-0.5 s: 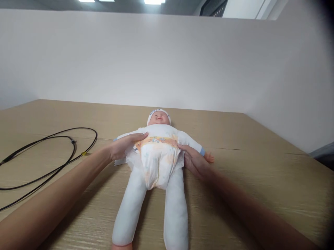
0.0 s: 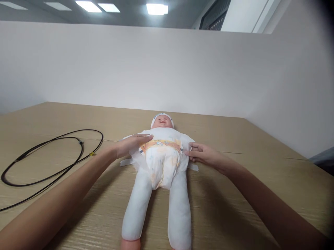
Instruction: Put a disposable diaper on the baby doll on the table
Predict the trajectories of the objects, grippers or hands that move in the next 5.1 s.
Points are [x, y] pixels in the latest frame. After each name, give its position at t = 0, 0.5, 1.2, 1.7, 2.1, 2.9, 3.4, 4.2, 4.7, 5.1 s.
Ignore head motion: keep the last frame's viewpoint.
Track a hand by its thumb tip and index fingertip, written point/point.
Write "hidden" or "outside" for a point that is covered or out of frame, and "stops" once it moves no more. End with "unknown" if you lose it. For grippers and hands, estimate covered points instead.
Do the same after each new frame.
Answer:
white disposable diaper with orange waistband: [162, 162] [160, 162] [159, 163] [164, 167] [162, 170] stops
left hand: [155, 135]/[158, 144] [156, 135]/[155, 146] [150, 132]/[146, 135] [174, 156]/[177, 148] [186, 161]/[179, 152] [186, 162]/[180, 151] [185, 162]/[182, 149] [186, 161]/[180, 149] [185, 161]/[178, 151] [183, 161]/[179, 149]
right hand: [184, 152]/[183, 152] [164, 165]/[161, 142] [166, 164]/[163, 142] [176, 164]/[176, 146] [194, 164]/[200, 166] [190, 168]/[198, 173] [186, 146]/[191, 155] [182, 146]/[181, 152] [180, 147]/[181, 153] [178, 146]/[184, 152]

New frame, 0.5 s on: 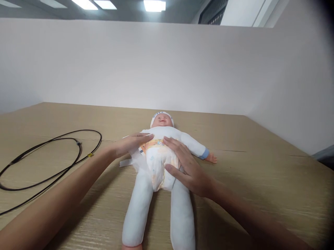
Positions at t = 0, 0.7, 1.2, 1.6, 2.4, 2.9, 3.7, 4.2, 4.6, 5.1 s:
white disposable diaper with orange waistband: [161, 162] [159, 163] [165, 168] [163, 171] stops
left hand: [156, 135]/[156, 146] [150, 131]/[146, 135] [175, 156]/[178, 148] [187, 160]/[181, 152] [187, 162]/[181, 151] [187, 162]/[183, 148] [188, 161]/[181, 148] stops
right hand: [165, 166]/[162, 142] [167, 165]/[163, 142] [178, 164]/[177, 146] [196, 164]/[201, 165] [192, 168]/[200, 173] [188, 145]/[192, 155] [184, 145]/[182, 152] [182, 146]/[182, 152] [179, 146]/[185, 151] [181, 151]/[185, 151]

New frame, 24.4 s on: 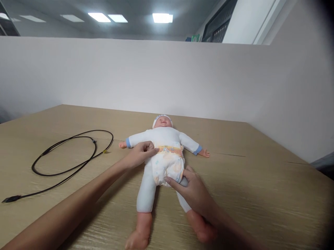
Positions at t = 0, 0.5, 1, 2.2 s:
left hand: [161, 148]/[148, 153] [155, 151]/[147, 154] [158, 185]/[150, 178] [153, 177]/[150, 167]
right hand: [167, 176]/[168, 175] [168, 178]/[167, 172] [169, 182]/[167, 172] [172, 182]/[167, 170]

